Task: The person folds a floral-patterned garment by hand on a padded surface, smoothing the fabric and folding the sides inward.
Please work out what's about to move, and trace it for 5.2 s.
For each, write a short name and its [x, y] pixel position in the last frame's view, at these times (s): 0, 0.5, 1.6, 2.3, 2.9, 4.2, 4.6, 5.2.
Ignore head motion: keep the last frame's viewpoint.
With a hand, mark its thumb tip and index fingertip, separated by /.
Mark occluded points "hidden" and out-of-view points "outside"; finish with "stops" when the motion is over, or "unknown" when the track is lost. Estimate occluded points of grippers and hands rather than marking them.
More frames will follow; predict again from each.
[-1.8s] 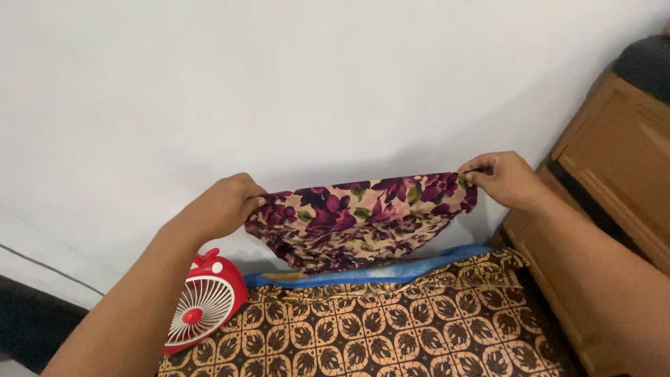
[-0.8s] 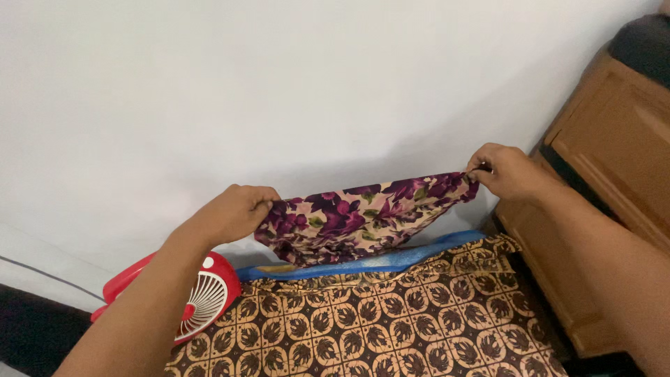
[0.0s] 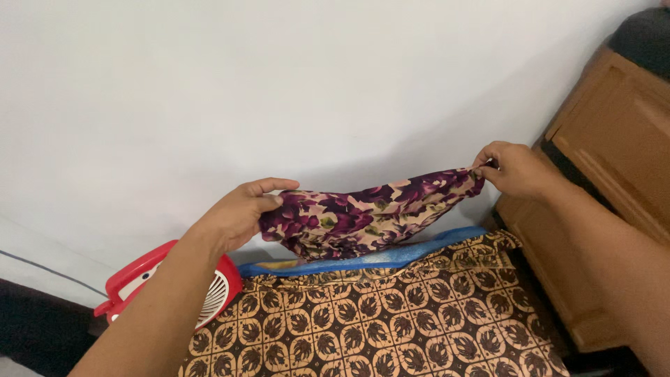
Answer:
purple floral garment: [361, 218] [361, 210] [324, 150] [347, 252] [354, 278] [360, 313] [359, 310] [357, 308]
left hand: [279, 200]/[296, 190] [278, 190]/[281, 181] [201, 120]/[212, 115] [266, 341]/[274, 323] [264, 320]/[265, 316] outside/[335, 344] outside/[343, 342] outside/[305, 359]
right hand: [477, 171]/[476, 167] [475, 170]/[474, 166] [500, 116]/[502, 110] [454, 305]/[447, 298] [452, 284]/[448, 279] [434, 357]/[434, 331] outside/[394, 359] [352, 279]/[336, 264]

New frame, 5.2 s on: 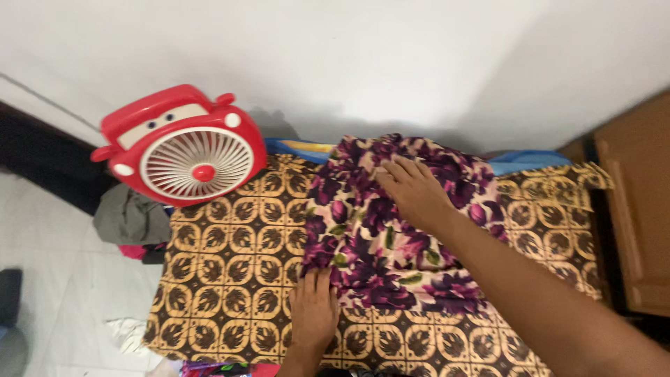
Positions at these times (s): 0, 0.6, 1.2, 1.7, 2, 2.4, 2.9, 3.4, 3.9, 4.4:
purple floral garment: [398, 228] [408, 229] [410, 227] [406, 228] [406, 231] [412, 234] [411, 234] [417, 235] [412, 232] [409, 229]
left hand: [337, 291]/[329, 268] [334, 287]/[328, 283] [326, 285]/[323, 283] [293, 271]/[304, 266] [315, 299]/[312, 296] [324, 305]/[313, 304] [318, 299]/[313, 299] [318, 299]/[307, 288] [382, 273]/[390, 259] [386, 303]/[395, 294]
right hand: [398, 193]/[382, 172] [381, 172]/[367, 164] [418, 165]/[406, 154] [425, 175]/[425, 166] [425, 189]/[425, 174] [443, 182]/[439, 173] [492, 155]/[480, 142] [577, 242]/[561, 208] [593, 278]/[582, 261] [586, 311]/[574, 289]

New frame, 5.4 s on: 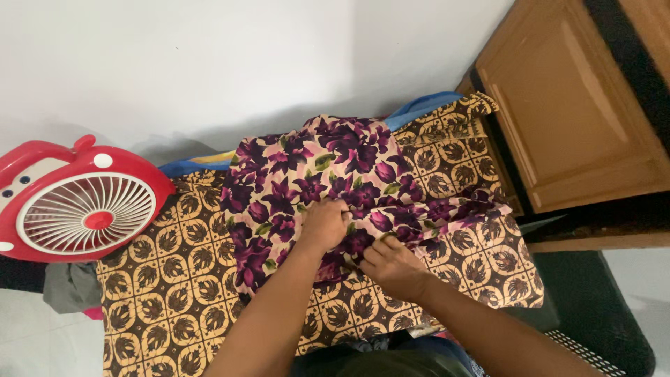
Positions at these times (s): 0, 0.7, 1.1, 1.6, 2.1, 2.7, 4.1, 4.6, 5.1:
purple floral garment: [319, 197] [318, 198] [320, 197] [321, 198] [319, 194] [321, 195] [329, 196] [334, 196] [340, 195]
left hand: [348, 215]/[345, 210] [384, 209]/[384, 209] [386, 207]/[386, 205] [411, 209]/[410, 208] [427, 200]/[418, 198] [435, 203]/[432, 204] [475, 209]/[468, 205] [488, 218]/[482, 213] [481, 207]/[472, 204]
right hand: [375, 271]/[369, 265] [414, 275]/[397, 248] [413, 279]/[406, 263] [430, 261]/[424, 247] [449, 262]/[440, 245] [460, 268]/[455, 250] [515, 241]/[516, 229] [503, 214]/[502, 218] [517, 235]/[515, 213]

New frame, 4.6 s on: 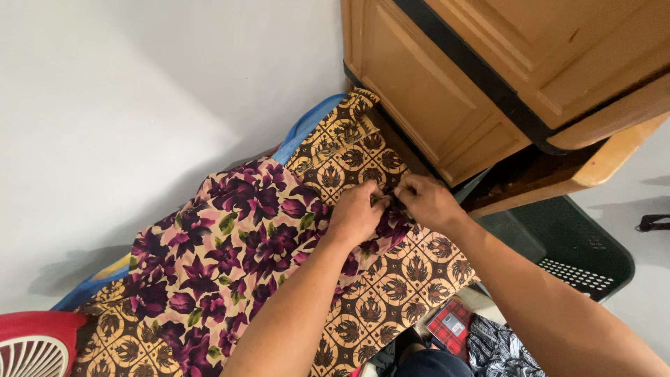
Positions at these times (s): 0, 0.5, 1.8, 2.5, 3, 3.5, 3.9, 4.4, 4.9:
purple floral garment: [232, 253] [238, 250] [238, 253] [239, 254] [236, 255] [248, 250] [248, 247] [239, 256] [240, 261]
left hand: [386, 203]/[380, 199] [378, 193]/[371, 193] [368, 205]/[375, 205] [380, 210]/[372, 192] [351, 219]/[354, 204] [295, 257]/[285, 248] [283, 257]/[279, 249] [264, 278]/[256, 268] [265, 322]/[244, 295]
right hand: [398, 191]/[401, 195] [415, 207]/[407, 186] [422, 193]/[411, 197] [408, 207]/[402, 183] [420, 206]/[412, 198] [392, 174]/[398, 172] [419, 175]/[423, 172] [368, 220]/[361, 184] [356, 226]/[351, 188]

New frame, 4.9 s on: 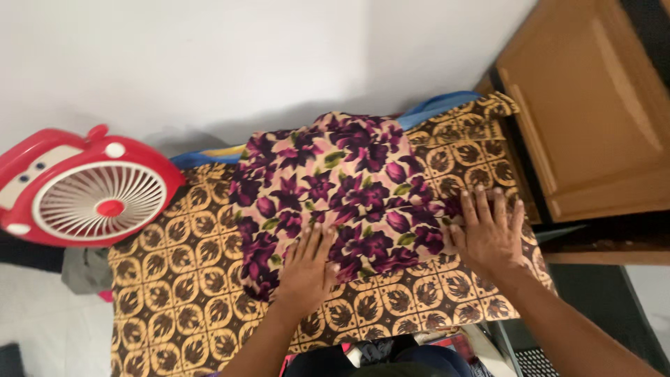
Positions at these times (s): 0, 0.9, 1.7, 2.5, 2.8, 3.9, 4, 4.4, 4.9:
purple floral garment: [335, 199] [321, 205] [321, 203] [325, 206] [320, 203] [328, 202] [328, 202] [330, 201] [326, 206]
left hand: [332, 262]/[325, 230] [244, 297]/[244, 292] [254, 299]/[259, 291] [393, 264]/[390, 249] [352, 223]/[358, 231] [345, 266]/[329, 228] [344, 268]/[329, 230] [329, 278]/[320, 242] [255, 309]/[243, 285]
right hand: [453, 225]/[467, 189] [305, 287]/[292, 247] [345, 279]/[321, 254] [465, 217]/[470, 211] [368, 267]/[363, 257] [357, 259]/[358, 222] [357, 260]/[358, 222] [356, 261]/[357, 222] [351, 264]/[355, 226]

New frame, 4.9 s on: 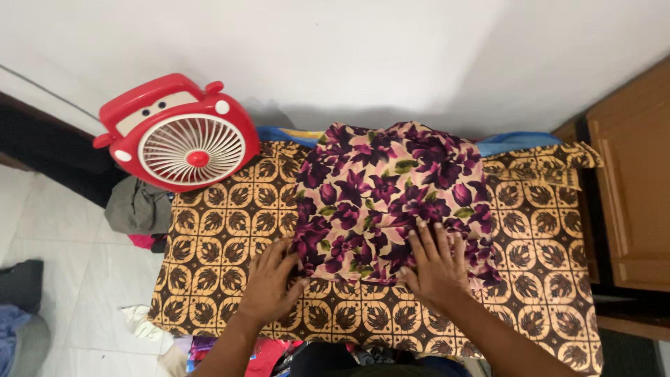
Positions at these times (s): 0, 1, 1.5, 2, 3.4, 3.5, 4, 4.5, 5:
left hand: [303, 280]/[296, 254] [358, 260]/[350, 242] [352, 273]/[353, 263] [350, 232]/[350, 228] [309, 264]/[308, 254] [302, 267]/[302, 255] [294, 271]/[288, 260] [303, 267]/[298, 253] [298, 262]/[293, 257]
right hand: [405, 265]/[416, 231] [446, 259]/[446, 223] [458, 271]/[449, 258] [464, 215]/[467, 214] [399, 231]/[400, 216] [359, 242]/[358, 229] [333, 256]/[328, 238] [336, 272]/[326, 255] [377, 279]/[371, 262]

